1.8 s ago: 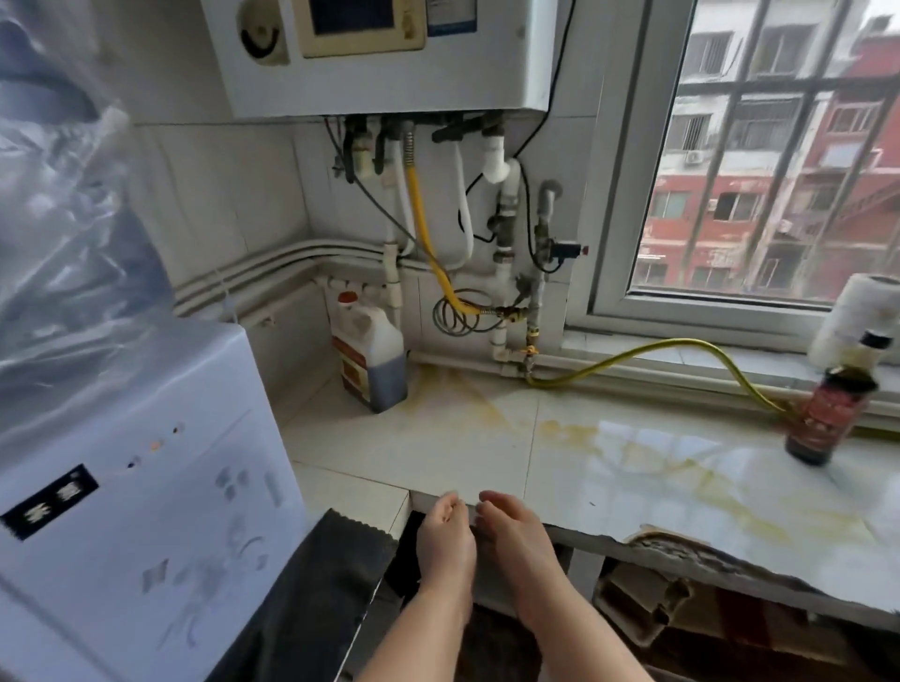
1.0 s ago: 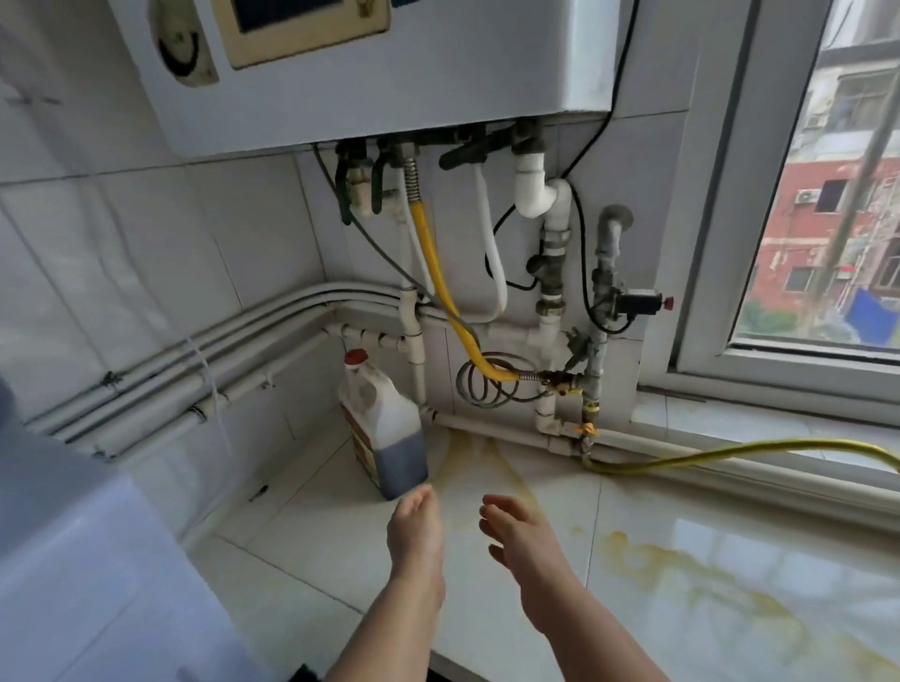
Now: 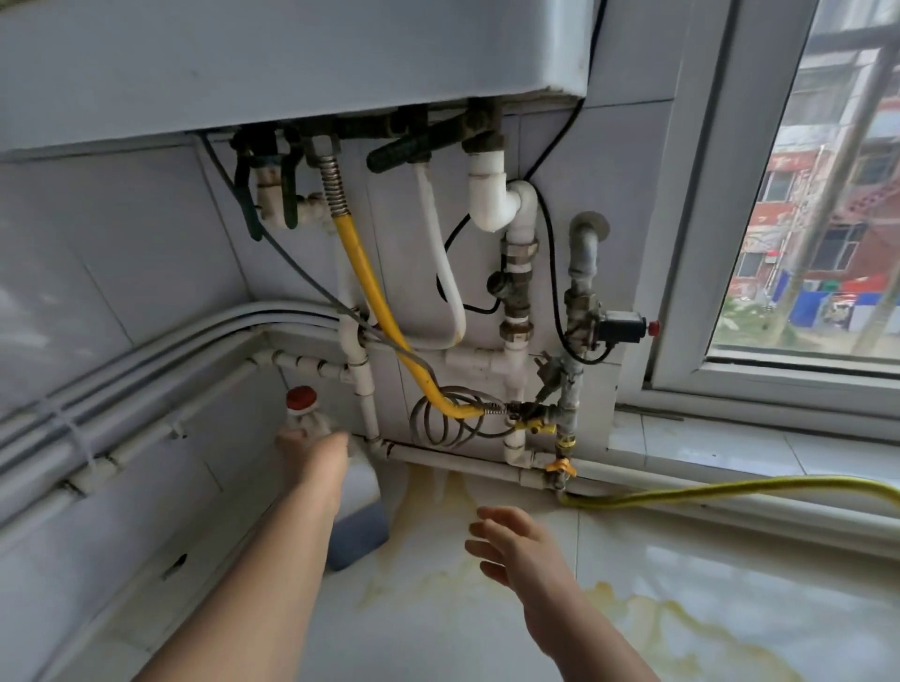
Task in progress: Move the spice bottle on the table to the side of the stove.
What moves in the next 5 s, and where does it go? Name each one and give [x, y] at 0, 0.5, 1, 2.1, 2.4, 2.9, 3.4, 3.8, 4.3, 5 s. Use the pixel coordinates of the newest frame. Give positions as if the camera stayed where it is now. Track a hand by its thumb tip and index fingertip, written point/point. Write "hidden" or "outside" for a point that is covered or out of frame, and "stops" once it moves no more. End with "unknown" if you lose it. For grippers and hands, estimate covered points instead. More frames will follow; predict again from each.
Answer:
white plastic jug with red cap: [346, 489] [428, 569] [670, 650] outside outside outside outside hidden hidden hidden
left hand: [345, 437]/[321, 435] [426, 453]/[420, 471] [724, 506]/[707, 518] outside outside outside outside unknown
right hand: [482, 527]/[473, 517] [484, 539]/[477, 525] [740, 567]/[724, 546] outside outside outside outside unknown

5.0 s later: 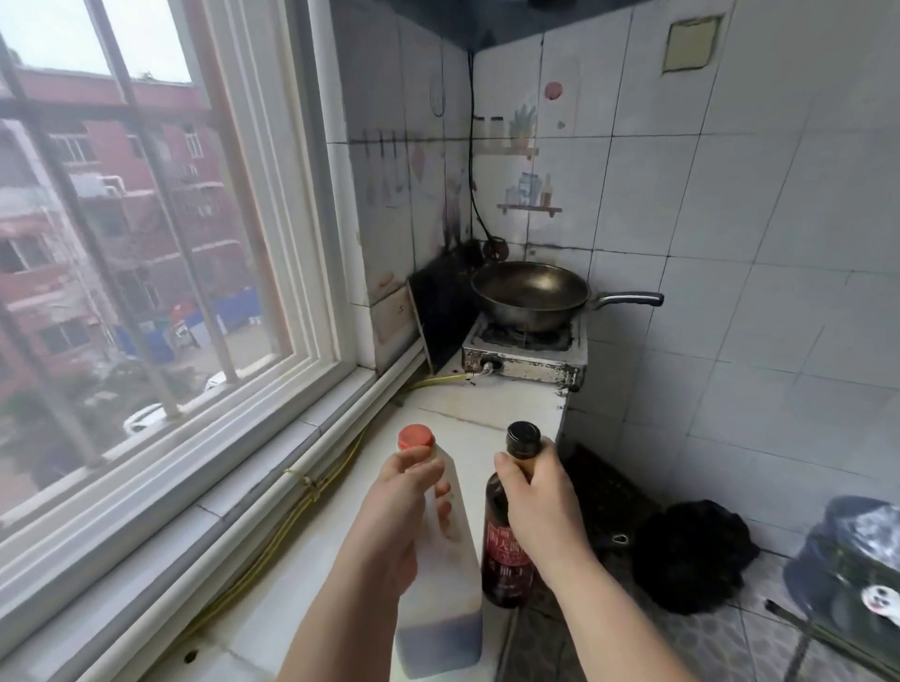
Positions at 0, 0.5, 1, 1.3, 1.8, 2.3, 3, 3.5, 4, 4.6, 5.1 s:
white plastic jug with red cap: [439, 561] [465, 454] [456, 390] [441, 375] [431, 371] stops
dark sauce bottle with red label: [506, 526] [507, 427] [501, 391] [482, 376] [475, 376] [471, 370] stops
clear plastic bottle with green cap: outside outside outside outside outside outside outside outside [203, 621] [524, 401] [533, 372]
left hand: [445, 461]/[442, 448] [468, 377]/[464, 372] [458, 328]/[452, 322] [441, 327]/[436, 318] [426, 321]/[406, 318] [405, 380]/[387, 375] outside outside [146, 670]/[118, 662] [450, 428]/[433, 425] [471, 411]/[456, 411]
right hand: [499, 448]/[507, 447] [505, 363]/[507, 364] [500, 334]/[501, 334] [478, 323]/[481, 323] [469, 327]/[476, 323] [465, 343]/[459, 334] [155, 641]/[123, 632] outside [180, 553]/[183, 538] [509, 363]/[508, 353] [526, 342]/[527, 338]

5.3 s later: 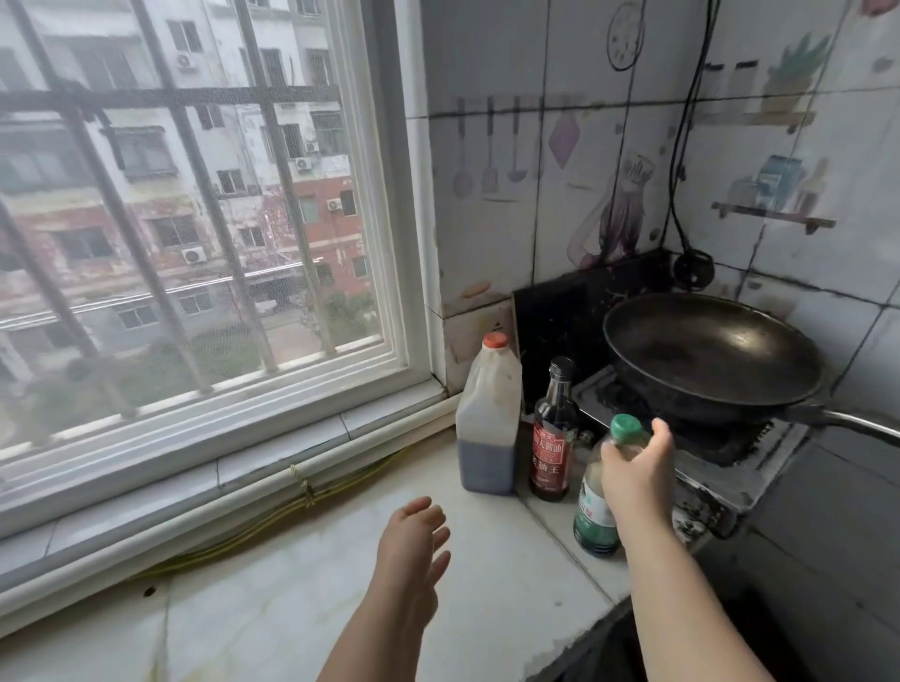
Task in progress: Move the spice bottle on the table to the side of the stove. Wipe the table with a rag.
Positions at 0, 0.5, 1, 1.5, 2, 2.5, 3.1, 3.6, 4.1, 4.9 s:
left hand: [441, 516]/[436, 499] [327, 540]/[327, 523] outside unknown
right hand: [607, 441]/[647, 418] [422, 489]/[422, 454] [146, 642]/[148, 614] outside unknown

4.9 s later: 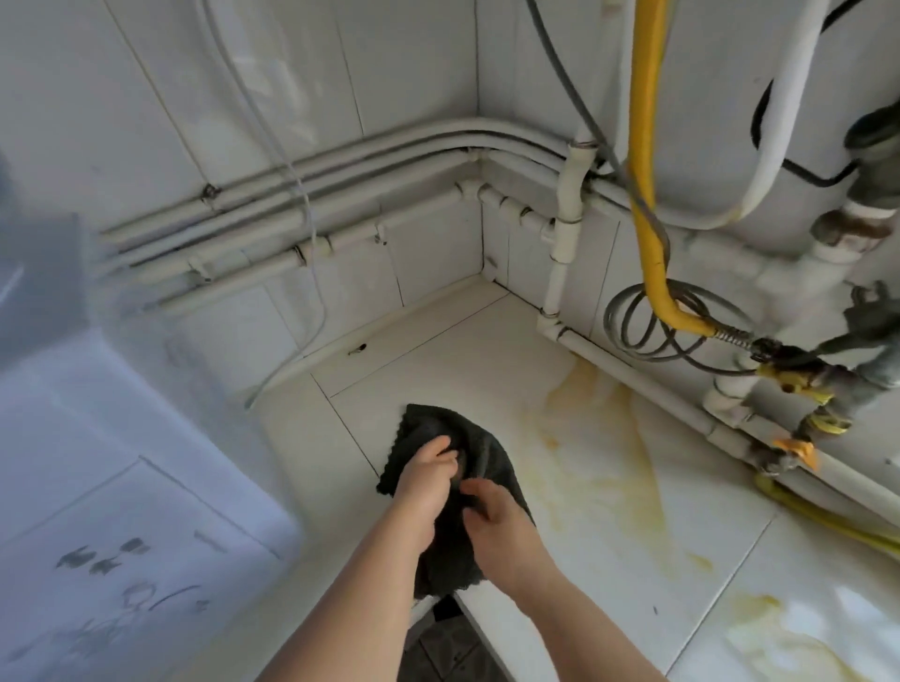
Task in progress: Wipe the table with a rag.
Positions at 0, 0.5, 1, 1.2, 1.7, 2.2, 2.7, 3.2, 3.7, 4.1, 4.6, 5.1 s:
dark gray rag: [453, 492] [452, 452] [443, 436] [441, 443] [420, 407] [430, 365] [479, 329] [518, 337] [495, 318] [493, 315] [457, 340] [374, 380]
left hand: [453, 463]/[450, 438] [419, 401]/[426, 385] [399, 376]/[408, 364] [391, 379]/[395, 367] [370, 373]/[372, 356] [386, 359]/[384, 341] [431, 328]/[430, 306] [448, 331]/[448, 311] [449, 335]/[448, 314] [448, 338]/[447, 317] [414, 339]/[420, 337] [337, 364]/[330, 351]
right hand: [469, 505]/[459, 477] [422, 460]/[438, 440] [423, 401]/[432, 372] [409, 427]/[417, 400] [389, 400]/[398, 366] [398, 356]/[408, 327] [451, 317]/[464, 296] [492, 317]/[511, 301] [468, 296]/[484, 282] [467, 299]/[478, 280] [424, 328]/[432, 308] [350, 393]/[333, 353]

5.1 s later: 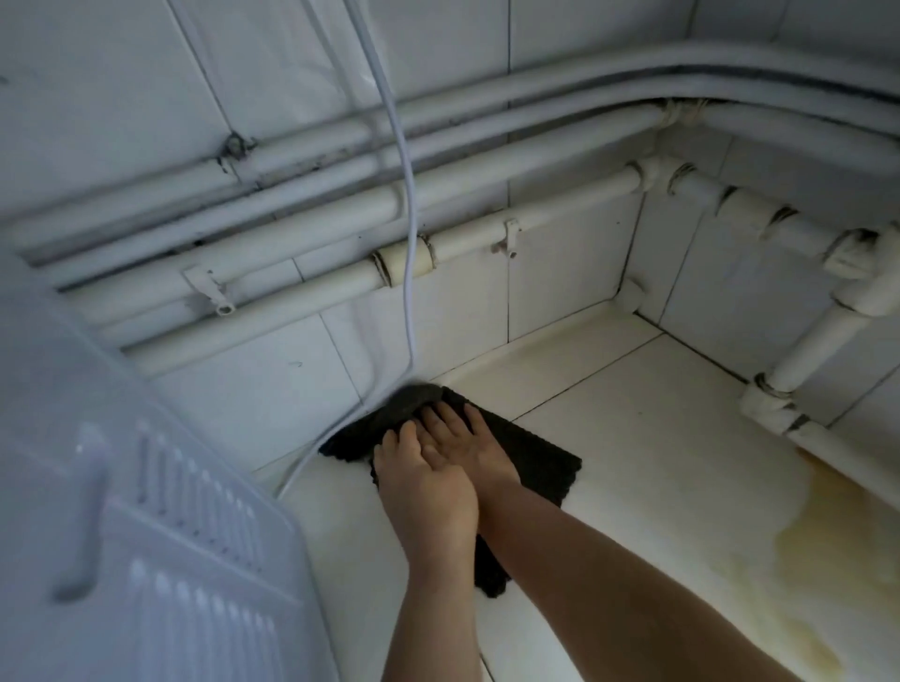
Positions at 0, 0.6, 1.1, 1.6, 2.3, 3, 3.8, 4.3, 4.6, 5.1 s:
dark gray rag: [464, 464] [484, 625] outside [747, 537] outside outside outside outside outside outside
left hand: [415, 444]/[402, 415] [426, 593]/[404, 556] [514, 610]/[474, 569] [596, 510]/[568, 461] [632, 525]/[615, 464] [644, 532]/[629, 474] outside/[785, 587] [768, 674]/[758, 565] [768, 672]/[755, 565] outside/[786, 597]
right hand: [426, 478]/[404, 412] [433, 652]/[410, 545] outside/[510, 581] [715, 532]/[691, 456] [854, 555]/[888, 504] outside outside outside outside outside/[793, 662]

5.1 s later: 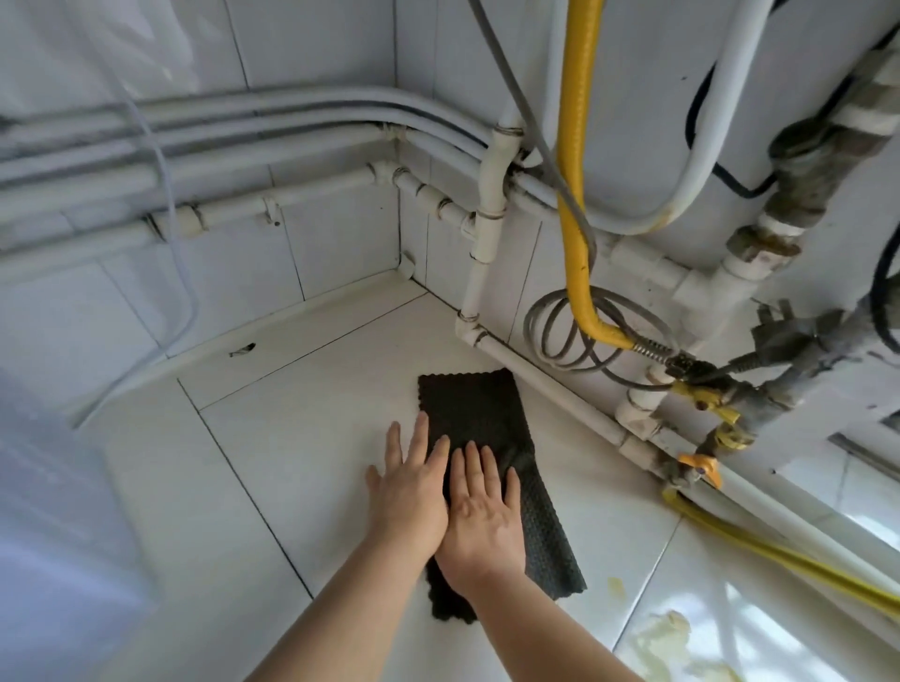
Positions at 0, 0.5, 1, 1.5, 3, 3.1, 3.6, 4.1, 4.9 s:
dark gray rag: [489, 485] [483, 598] outside [613, 556] outside outside outside outside outside
left hand: [434, 479]/[444, 425] [431, 585]/[440, 530] [479, 650]/[497, 582] [492, 557]/[497, 498] outside outside outside outside outside
right hand: [434, 516]/[460, 468] [422, 627]/[451, 567] outside/[505, 643] [573, 547]/[579, 482] outside outside outside outside outside

